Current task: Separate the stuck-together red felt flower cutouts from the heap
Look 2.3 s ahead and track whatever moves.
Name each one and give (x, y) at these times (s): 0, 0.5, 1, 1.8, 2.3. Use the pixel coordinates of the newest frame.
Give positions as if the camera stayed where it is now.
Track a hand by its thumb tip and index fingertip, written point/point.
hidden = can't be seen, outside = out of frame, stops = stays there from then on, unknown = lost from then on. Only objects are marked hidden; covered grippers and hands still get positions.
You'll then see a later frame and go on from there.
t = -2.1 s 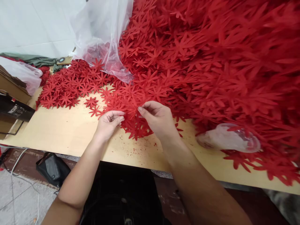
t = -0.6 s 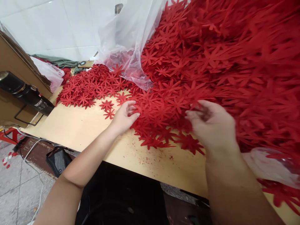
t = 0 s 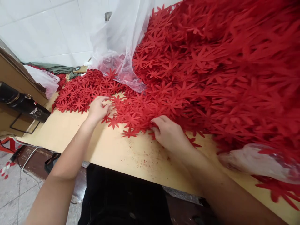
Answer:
red felt flower cutout: (106, 118) (104, 129) (98, 132) stops
left hand: (110, 105)/(110, 100) (103, 110)/(102, 101) (128, 118)/(136, 110) (140, 107)/(154, 92) (163, 114)/(178, 105)
right hand: (155, 125)/(150, 124) (156, 109)/(157, 98) (133, 99)/(132, 87) (155, 106)/(144, 94) (182, 102)/(161, 84)

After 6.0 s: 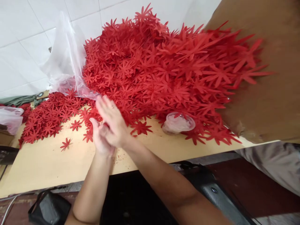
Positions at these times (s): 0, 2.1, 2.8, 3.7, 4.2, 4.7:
stack of red felt flower cutouts: hidden hidden hidden (129, 123) (122, 122) (120, 121)
left hand: (91, 118)/(106, 104) (101, 117)/(111, 110) (116, 121)/(115, 116) (127, 126)/(126, 124) (119, 120)/(116, 121) (118, 120)/(114, 120)
right hand: (99, 129)/(93, 100) (99, 119)/(105, 109) unknown

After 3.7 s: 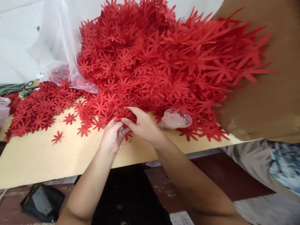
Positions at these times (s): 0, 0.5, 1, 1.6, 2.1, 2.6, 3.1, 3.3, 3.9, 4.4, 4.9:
stack of red felt flower cutouts: (126, 117) (118, 116) (116, 115) (115, 117) (115, 110) (108, 102) (100, 96) (99, 99) (96, 104) (93, 103) (97, 103)
left hand: (124, 120)/(122, 118) (115, 114)/(112, 114) (114, 114)/(110, 114) (115, 116)/(113, 119) (115, 117)/(111, 114) (107, 115)/(104, 116) (100, 100)/(97, 97) (98, 101)/(97, 101) (95, 103)/(93, 102) (91, 102)/(91, 108) (99, 103)/(97, 107)
right hand: (122, 118)/(122, 109) (116, 113)/(116, 112) (168, 116)/(182, 104) (113, 120)/(112, 113) (116, 107)/(118, 106) (105, 97)/(112, 99) (94, 98)/(100, 104) (94, 103)/(96, 106) (94, 103)/(101, 110) (96, 99)/(102, 103) (100, 100)/(103, 103)

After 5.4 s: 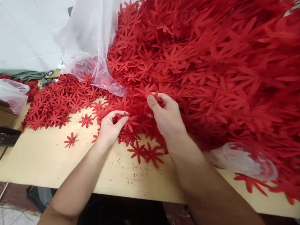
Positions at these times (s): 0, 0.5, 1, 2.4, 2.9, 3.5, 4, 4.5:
stack of red felt flower cutouts: (127, 120) (131, 106) (127, 112) (128, 116) (124, 111) (122, 113) (127, 114) (120, 115)
left hand: (131, 117)/(127, 114) (127, 114)/(123, 105) (123, 111)/(120, 111) (134, 119)/(128, 115) (122, 109)/(118, 115) (122, 109)/(121, 115) (130, 116)/(123, 113) (127, 113)/(120, 109)
right hand: (147, 95)/(149, 97) (139, 101)/(145, 107) (131, 109)/(135, 111) (130, 112)/(138, 113) (129, 114)/(129, 109) (124, 118)/(129, 117) (130, 113)/(135, 110) (147, 100)/(153, 95)

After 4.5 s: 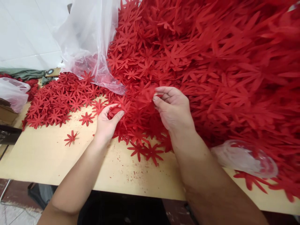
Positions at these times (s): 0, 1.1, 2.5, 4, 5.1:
left hand: (127, 111)/(120, 106) (131, 112)/(124, 110) (128, 112)/(125, 107) (130, 111)/(124, 114) (122, 109)/(121, 110)
right hand: (148, 97)/(154, 92) (138, 103)/(149, 101) (141, 101)/(144, 101) (123, 115)/(122, 110) (125, 113)/(130, 116)

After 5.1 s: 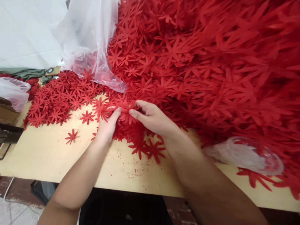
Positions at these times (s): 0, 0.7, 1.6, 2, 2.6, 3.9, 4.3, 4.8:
stack of red felt flower cutouts: (125, 108) (128, 107) (126, 108) (126, 107) (126, 109) (129, 116) (130, 119) (129, 113)
left hand: (122, 107)/(121, 108) (128, 110)/(122, 105) (128, 109)/(123, 112) (130, 110)/(125, 111) (128, 109)/(124, 109) (132, 110)/(121, 119) (132, 112)/(126, 115) (132, 112)/(127, 103)
right hand: (125, 111)/(131, 114) (136, 106)/(141, 105) (126, 109)/(138, 114) (128, 109)/(128, 108) (126, 110)/(129, 109) (141, 96)/(142, 101) (133, 105)/(138, 106) (136, 103)/(139, 99)

